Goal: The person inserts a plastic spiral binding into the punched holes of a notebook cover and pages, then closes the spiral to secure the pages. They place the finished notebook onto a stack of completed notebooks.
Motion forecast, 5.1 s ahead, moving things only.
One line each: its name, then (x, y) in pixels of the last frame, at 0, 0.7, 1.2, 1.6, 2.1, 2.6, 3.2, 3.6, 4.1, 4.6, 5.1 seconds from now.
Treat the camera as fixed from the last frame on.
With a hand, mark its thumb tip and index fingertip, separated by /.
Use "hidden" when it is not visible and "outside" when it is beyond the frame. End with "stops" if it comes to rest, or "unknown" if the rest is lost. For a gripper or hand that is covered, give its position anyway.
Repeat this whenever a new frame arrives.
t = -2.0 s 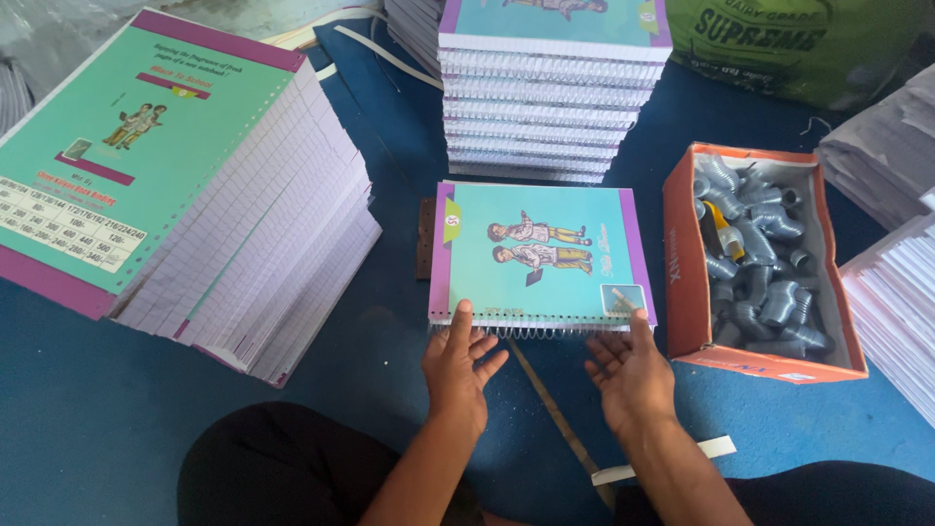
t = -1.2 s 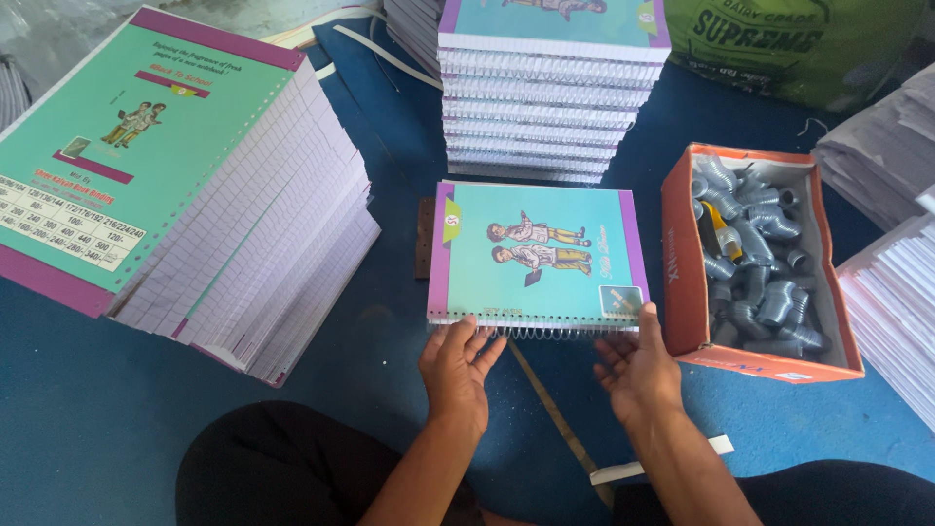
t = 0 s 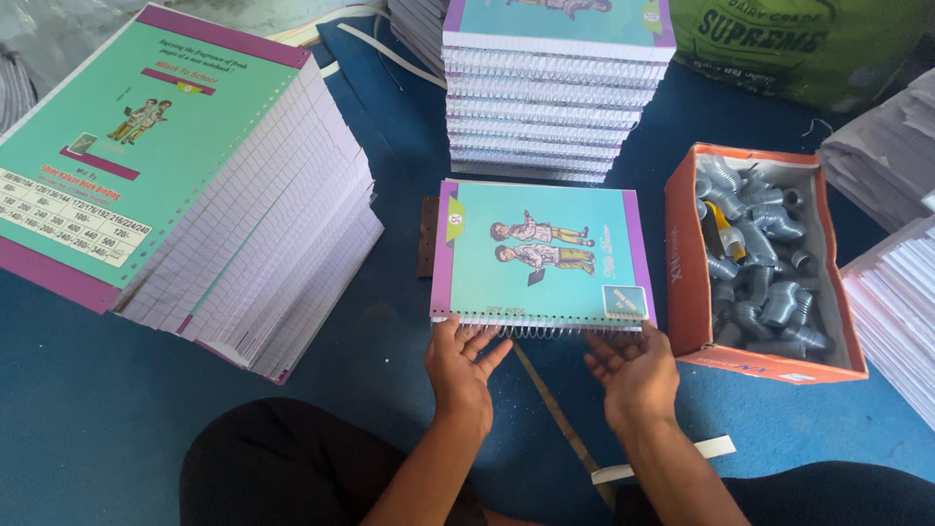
teal and purple spiral notebook: (542, 254) (542, 254) (542, 254) (548, 241) (548, 237) (567, 309) (549, 311) (545, 310) (535, 307) stops
clear plastic spiral coil: (541, 327) (539, 327) (539, 323) (556, 294) (557, 272) (574, 259) (554, 273) (550, 272) (545, 264) (540, 263) (538, 266)
left hand: (449, 314)/(470, 309) (450, 304)/(472, 309) (425, 296)/(448, 303) (442, 291)/(442, 258) (455, 283)/(442, 248) (434, 287)/(418, 259) (462, 308)/(447, 278) (452, 312)/(443, 263) (640, 310)/(662, 266) (664, 296)/(637, 285) (653, 289)/(640, 272)
right hand: (651, 319)/(617, 313) (657, 304)/(614, 318) (646, 301)/(612, 313) (688, 298)/(673, 262) (655, 290)/(669, 256) (708, 285)/(719, 261) (634, 311)/(647, 283) (619, 303)/(637, 284) (619, 307)/(633, 283) (626, 312)/(627, 277) (671, 288)/(657, 281)

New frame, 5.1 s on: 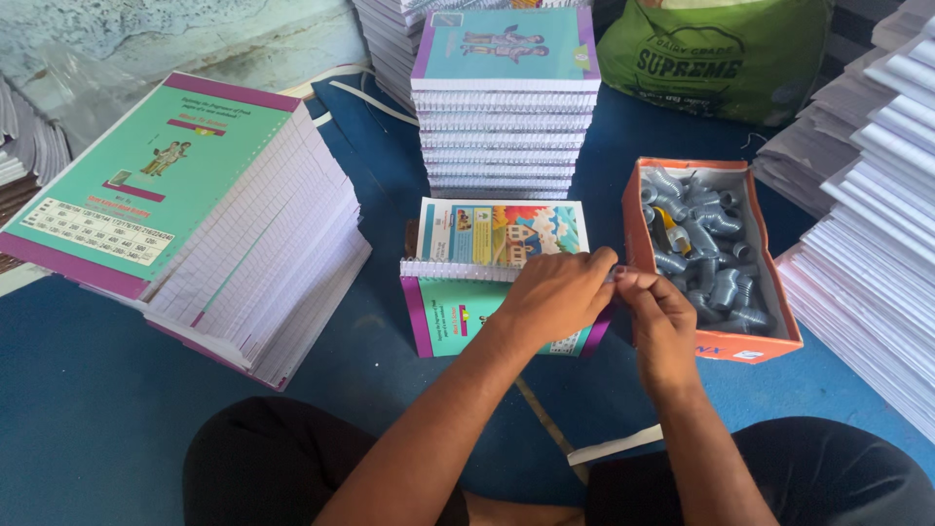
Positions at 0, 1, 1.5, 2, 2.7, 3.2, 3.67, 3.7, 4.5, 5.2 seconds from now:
teal and purple spiral notebook: (508, 307) (506, 308) (507, 307) (510, 306) (507, 310) (514, 307) (527, 314) (529, 314) (551, 298) (543, 324)
clear plastic spiral coil: (511, 272) (511, 271) (512, 271) (513, 268) (510, 275) (547, 278) (544, 265) (543, 262) (519, 284) (542, 279)
left hand: (612, 282)/(601, 269) (610, 285)/(613, 272) (615, 293)/(613, 289) (620, 295)/(625, 257) (615, 300)/(606, 281) (535, 284)/(549, 267) (550, 285)/(551, 253) (553, 281)/(553, 248) (516, 194)/(542, 166) (525, 309)/(518, 274)
right hand: (631, 283)/(619, 278) (629, 284)/(620, 282) (645, 282)/(626, 277) (645, 275)/(628, 276) (629, 284)/(625, 280) (603, 306)/(611, 283) (636, 272)/(668, 261) (644, 262)/(681, 255) (588, 289)/(558, 292) (580, 312)/(566, 300)

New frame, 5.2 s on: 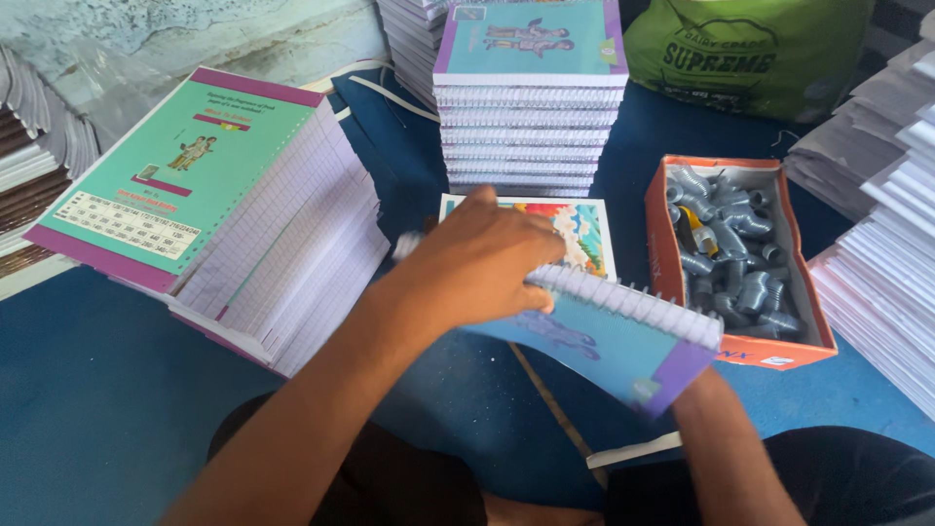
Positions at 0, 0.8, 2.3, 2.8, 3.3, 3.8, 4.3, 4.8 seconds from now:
teal and purple spiral notebook: (562, 324) (523, 310) (514, 307) (515, 307) (515, 306) (517, 306) (518, 308) (526, 309)
clear plastic spiral coil: (562, 279) (530, 283) (519, 272) (520, 270) (521, 268) (520, 268) (511, 270) (528, 278)
left hand: (546, 309)/(540, 273) (532, 303)/(524, 264) (615, 283)/(628, 267) (619, 291)/(619, 285) (624, 287)/(633, 261) (623, 287)/(623, 263) (600, 298)/(602, 256) (447, 295)/(435, 262)
right hand: (600, 313)/(585, 300) (628, 303)/(629, 263) (641, 290)/(632, 283) (654, 283)/(638, 280) (658, 275)/(648, 273) (653, 274)/(642, 272) (614, 305)/(613, 265) (599, 307)/(608, 286)

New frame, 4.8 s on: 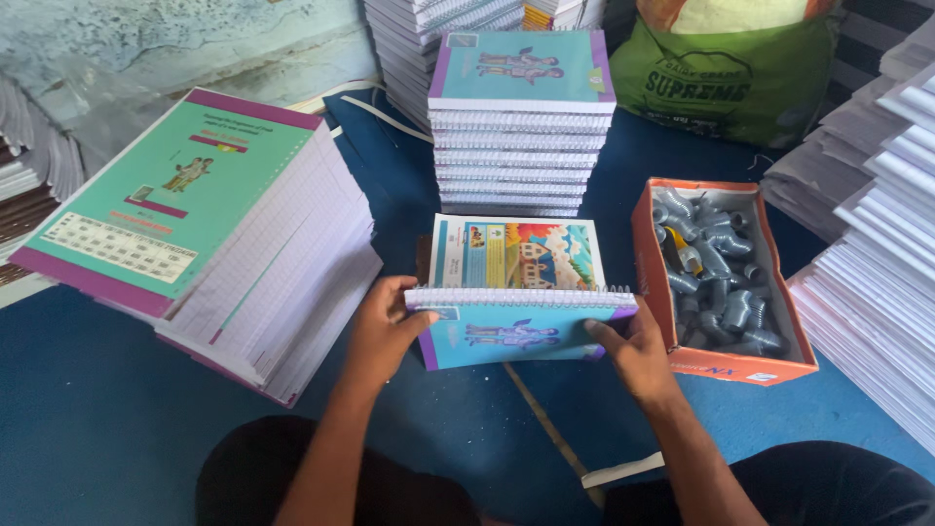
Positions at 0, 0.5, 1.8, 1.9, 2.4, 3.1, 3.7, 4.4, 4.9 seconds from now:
teal and purple spiral notebook: (519, 327) (530, 325) (517, 328) (515, 330) (551, 262) (496, 296) (509, 328) (520, 329) (547, 140)
clear plastic spiral coil: (520, 297) (533, 291) (559, 301) (552, 297) (442, 268) (442, 342) (466, 373) (493, 389) (535, 211)
left hand: (440, 314)/(428, 281) (452, 317)/(439, 292) (547, 310)/(571, 291) (544, 309)/(567, 288) (493, 228)/(494, 201) (438, 289)/(425, 285) (397, 275)/(412, 295) (431, 301)/(432, 315) (438, 141)/(442, 156)
right hand: (589, 325)/(597, 304) (598, 324)/(610, 300) (581, 333)/(589, 309) (583, 329)/(601, 301) (700, 292)/(616, 289) (567, 337)/(570, 308) (589, 342)/(581, 317) (614, 360)/(604, 330) (673, 146)/(658, 119)

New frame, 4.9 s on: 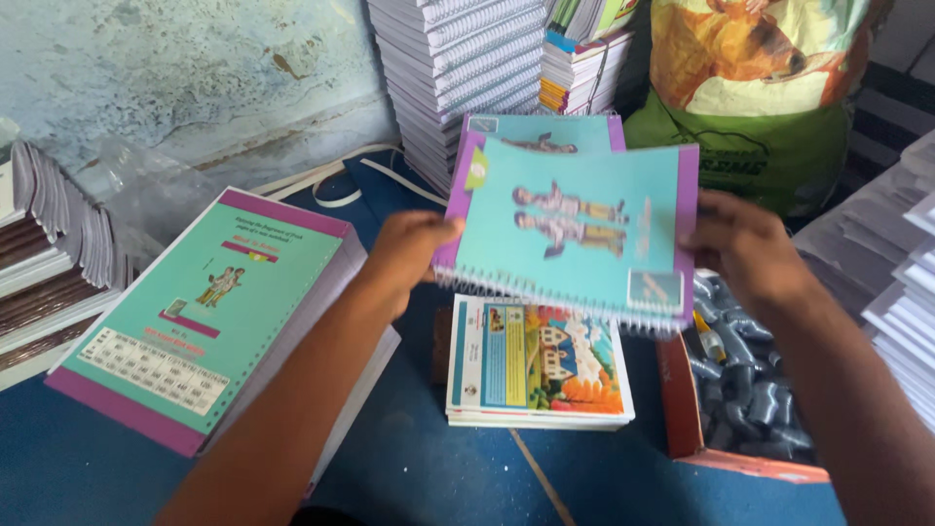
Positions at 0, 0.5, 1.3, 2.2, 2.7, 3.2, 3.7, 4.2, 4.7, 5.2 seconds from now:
teal and purple spiral notebook: (567, 229) (558, 144) (553, 156) (544, 155) stops
clear plastic spiral coil: (555, 300) (554, 203) (555, 203) (548, 198) (547, 189) stops
left hand: (459, 225)/(462, 236) (471, 147)/(467, 163) (472, 167)/(464, 179) (467, 169)/(438, 154) (485, 248)/(480, 227) (516, 381)/(513, 365) (515, 378)/(515, 364) (420, 300)/(410, 296) (324, 277)/(306, 246) (315, 284)/(286, 245)
right hand: (693, 235)/(677, 204) (649, 139)/(643, 114) (630, 154)/(628, 140) (612, 164)/(624, 158) (677, 186)/(680, 207) (576, 352)/(580, 353) (557, 368)/(570, 352) stops

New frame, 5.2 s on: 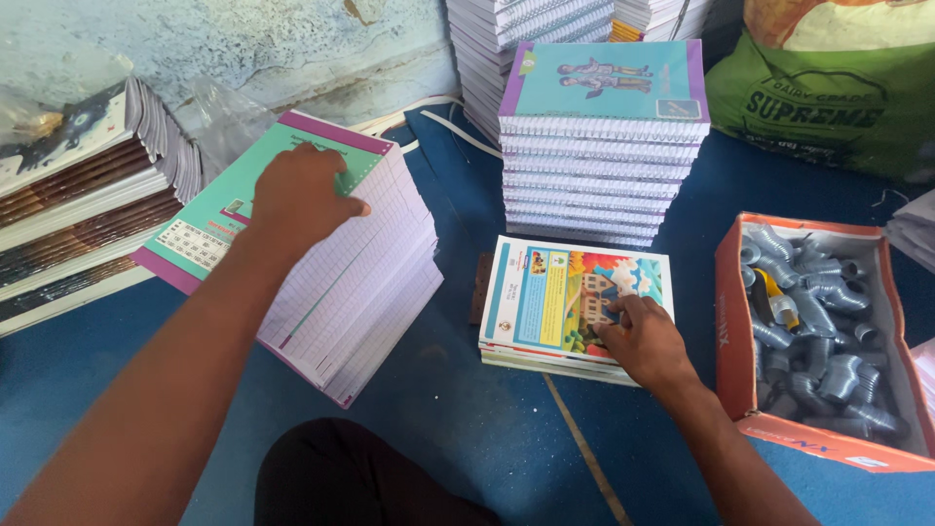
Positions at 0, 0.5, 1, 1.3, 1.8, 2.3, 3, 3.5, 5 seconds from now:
left hand: (365, 217)/(341, 177) (358, 208)/(339, 173) (359, 210)/(339, 175) (356, 206)/(338, 173) (350, 198)/(359, 137) (359, 205)/(347, 148) (360, 202)/(350, 149) (362, 202)/(341, 150) (376, 192)/(353, 143)
right hand: (598, 328)/(617, 311) (599, 327)/(618, 310) (599, 329)/(618, 312) (599, 327)/(617, 311) (598, 327)/(617, 310) (609, 319)/(625, 304) (610, 327)/(627, 312) (551, 284)/(547, 266) (429, 199)/(419, 144)

